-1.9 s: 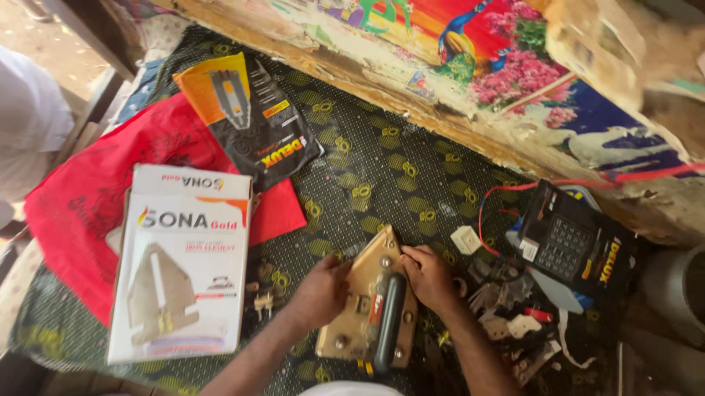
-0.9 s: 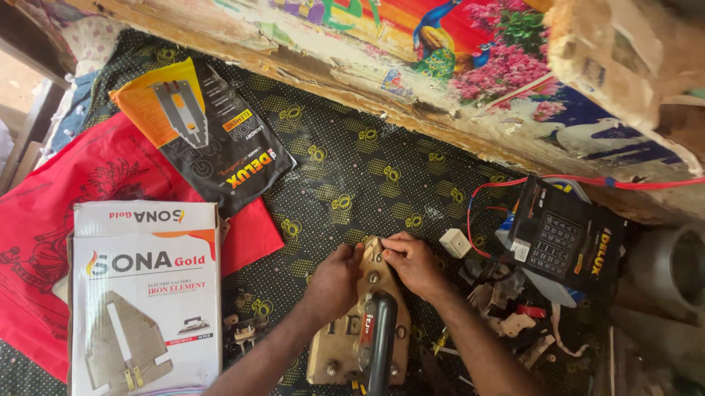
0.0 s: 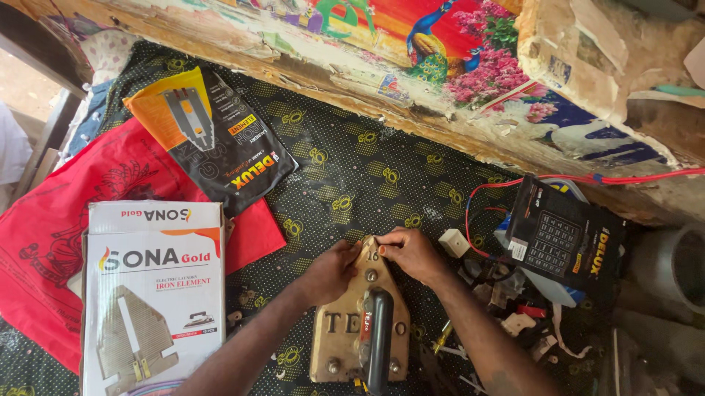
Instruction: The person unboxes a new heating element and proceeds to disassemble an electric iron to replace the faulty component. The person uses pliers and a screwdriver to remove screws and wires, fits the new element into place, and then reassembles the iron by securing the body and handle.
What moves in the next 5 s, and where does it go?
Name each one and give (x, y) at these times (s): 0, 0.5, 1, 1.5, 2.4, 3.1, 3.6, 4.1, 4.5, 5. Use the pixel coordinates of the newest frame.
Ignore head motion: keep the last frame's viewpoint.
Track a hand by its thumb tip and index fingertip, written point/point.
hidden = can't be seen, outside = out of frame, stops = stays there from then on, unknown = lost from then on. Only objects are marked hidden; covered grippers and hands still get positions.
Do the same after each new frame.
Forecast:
brass-coloured TEXCO iron with black handle: (365, 319) (365, 318) (372, 324) (380, 333) (380, 333) (378, 316) (374, 295) (381, 302) (369, 305) (362, 301)
left hand: (356, 272)/(363, 245) (356, 267)/(363, 240) (333, 315)/(336, 285) (326, 382)/(329, 354) (324, 389)/(327, 358) (340, 370)/(378, 364) (377, 259)/(386, 241) (371, 251)/(383, 251) (367, 253)/(387, 258) (358, 254)/(376, 258)
right hand: (380, 248)/(376, 240) (380, 243)/(377, 236) (408, 300)/(408, 293) (417, 365)/(419, 351) (429, 384)/(440, 366) (389, 346)/(399, 336) (394, 336)/(413, 318) (398, 335)/(397, 324) (398, 338)/(394, 330) (383, 342)/(395, 336)

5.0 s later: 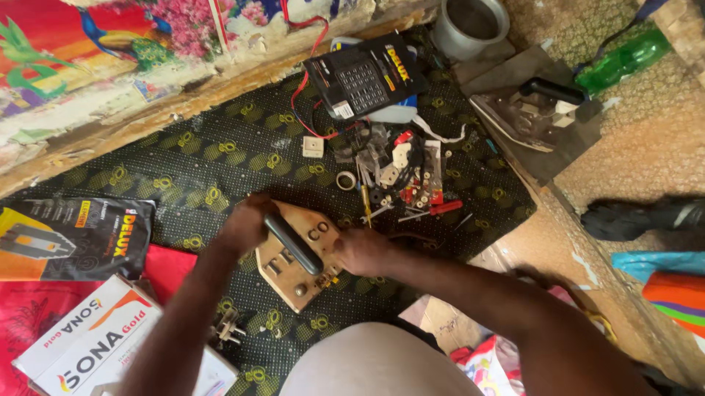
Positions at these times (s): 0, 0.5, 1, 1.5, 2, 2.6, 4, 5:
brass-coloured TEXCO iron with black handle: (295, 250) (302, 245) (298, 230) (308, 238) (312, 282) (298, 291) (303, 298) (313, 270)
dark metal pliers: (410, 241) (384, 237) (412, 224) (414, 246) (405, 273) (364, 328) (363, 332) (378, 268)
left hand: (262, 223)/(278, 214) (265, 221)/(278, 210) (270, 222)/(252, 219) (306, 219)/(297, 217) (308, 260)/(302, 265) (326, 286)/(318, 290) (332, 313)/(328, 297) (306, 278)/(317, 268)
right hand: (336, 262)/(344, 251) (396, 252)/(405, 235) (415, 251)/(405, 246) (417, 281)/(398, 263) (417, 278)/(405, 248) (380, 353)/(371, 305) (383, 337)/(366, 288) (405, 258)/(370, 249)

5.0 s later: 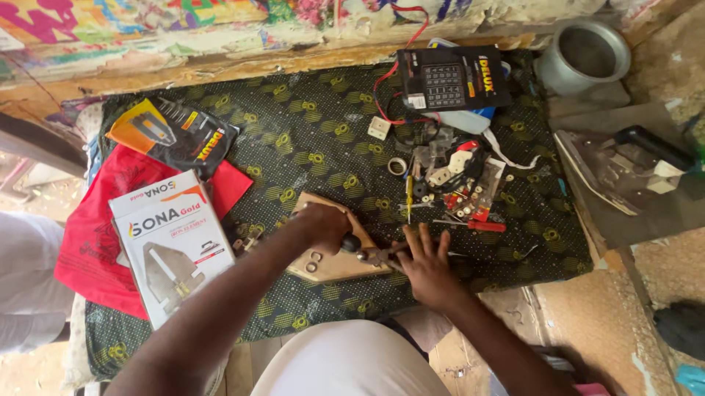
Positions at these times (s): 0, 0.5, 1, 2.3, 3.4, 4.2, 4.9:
brass-coloured TEXCO iron with black handle: (334, 242) (318, 250) (318, 255) (317, 253) (328, 237) (338, 235) (319, 245)
dark metal pliers: (388, 257) (373, 275) (370, 280) (377, 263) (477, 294) (406, 272) (388, 277)
left hand: (324, 246)/(338, 242) (325, 254)/(329, 245) (323, 256)/(327, 249) (329, 249)/(330, 242) (338, 239)/(340, 221) (348, 234)/(350, 206) (344, 242)/(339, 228)
right hand: (424, 267)/(393, 246) (371, 321)/(383, 281) (382, 318)/(386, 298) (390, 302)/(392, 246) (461, 325)/(454, 309) (421, 309)/(416, 275) (403, 310)/(395, 268)

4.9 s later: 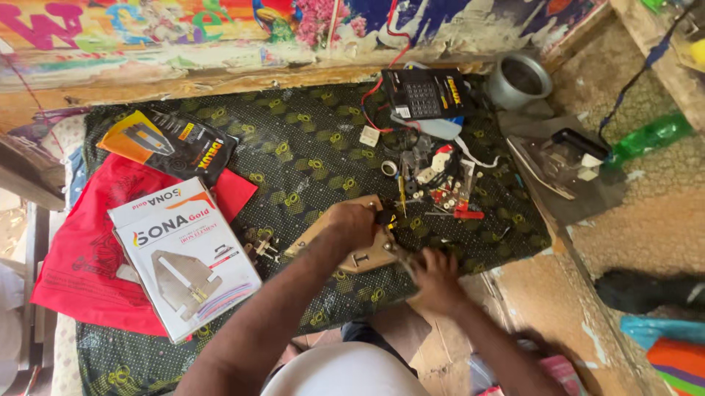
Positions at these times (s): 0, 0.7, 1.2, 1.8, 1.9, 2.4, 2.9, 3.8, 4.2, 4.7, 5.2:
brass-coloured TEXCO iron with black handle: (347, 234) (350, 231) (355, 228) (363, 233) (365, 229) (369, 217) (369, 220) (333, 209) (333, 209) (333, 209) (332, 201)
dark metal pliers: (408, 261) (403, 264) (413, 249) (417, 259) (420, 254) (415, 246) (493, 250) (503, 187) (507, 187) (513, 188) (513, 188)
small two-pin terminal connector: (264, 249) (264, 249) (264, 249) (264, 249) (264, 249) (264, 249) (264, 249) (257, 250) (250, 245) (240, 239) (310, 325)
left hand: (371, 229)/(361, 219) (388, 224)/(371, 209) (390, 223)/(373, 210) (384, 230)/(371, 215) (392, 230)/(377, 227) (392, 229)/(376, 213) (369, 217)/(376, 188) (270, 254)/(270, 248) (272, 264)/(270, 241) (236, 246)/(233, 237) (310, 316)/(318, 311)
right hand: (425, 289)/(414, 253) (404, 301)/(414, 293) (432, 282)/(431, 272) (428, 285)/(428, 250) (431, 283)/(426, 233) (408, 291)/(423, 242) (492, 283)/(481, 283) (484, 204)/(494, 206) (426, 247)/(430, 238) (427, 248)/(431, 236) (315, 183)/(315, 191)

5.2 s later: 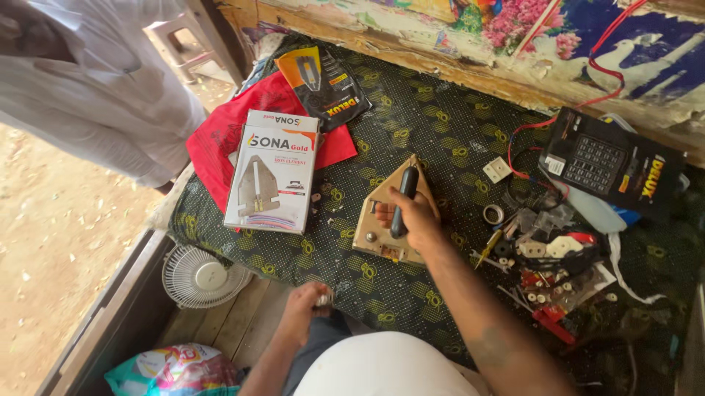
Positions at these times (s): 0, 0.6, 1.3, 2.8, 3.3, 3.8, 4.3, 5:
brass-coloured TEXCO iron with black handle: (399, 215) (396, 224) (405, 232) (424, 218) (380, 236) (283, 322) (281, 342) (397, 241)
left hand: (319, 290)/(328, 291) (329, 255)/(325, 255) (282, 226)/(266, 205) (435, 210)/(435, 205) (375, 242)/(370, 243) (281, 324)/(274, 324) (269, 359)/(267, 351) (405, 227)/(391, 239)
right hand: (393, 190)/(390, 196) (374, 171)/(386, 176) (367, 182)/(363, 180) (566, 342)/(561, 344) (560, 369)/(555, 369) (488, 288)/(493, 283) (434, 262)/(433, 256) (478, 320)/(474, 321)

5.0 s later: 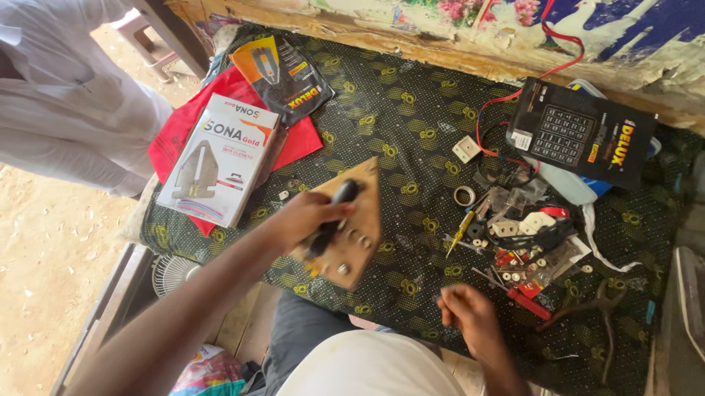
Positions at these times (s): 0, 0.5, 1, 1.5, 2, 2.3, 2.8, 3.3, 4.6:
brass-coloured TEXCO iron with black handle: (342, 225) (369, 214) (351, 214) stops
small two-pin terminal connector: hidden hidden (315, 251) (315, 268) (321, 266) (312, 244) (317, 264) hidden (333, 260)
left hand: (349, 210)/(340, 223) (381, 183)/(377, 194) (315, 254)/(307, 245) (311, 275)/(302, 255) (309, 273)/(309, 262) (312, 272)/(321, 243) (326, 278)/(313, 270) (326, 273)/(318, 258) (343, 274)/(311, 235)
right hand: (446, 296)/(442, 297) (469, 315)/(455, 325) (355, 260)/(356, 254) (347, 248)/(352, 246) (344, 248)/(347, 250) (339, 250)/(343, 247) (351, 252)/(360, 248) (354, 257)/(359, 257) (346, 245)/(347, 245)

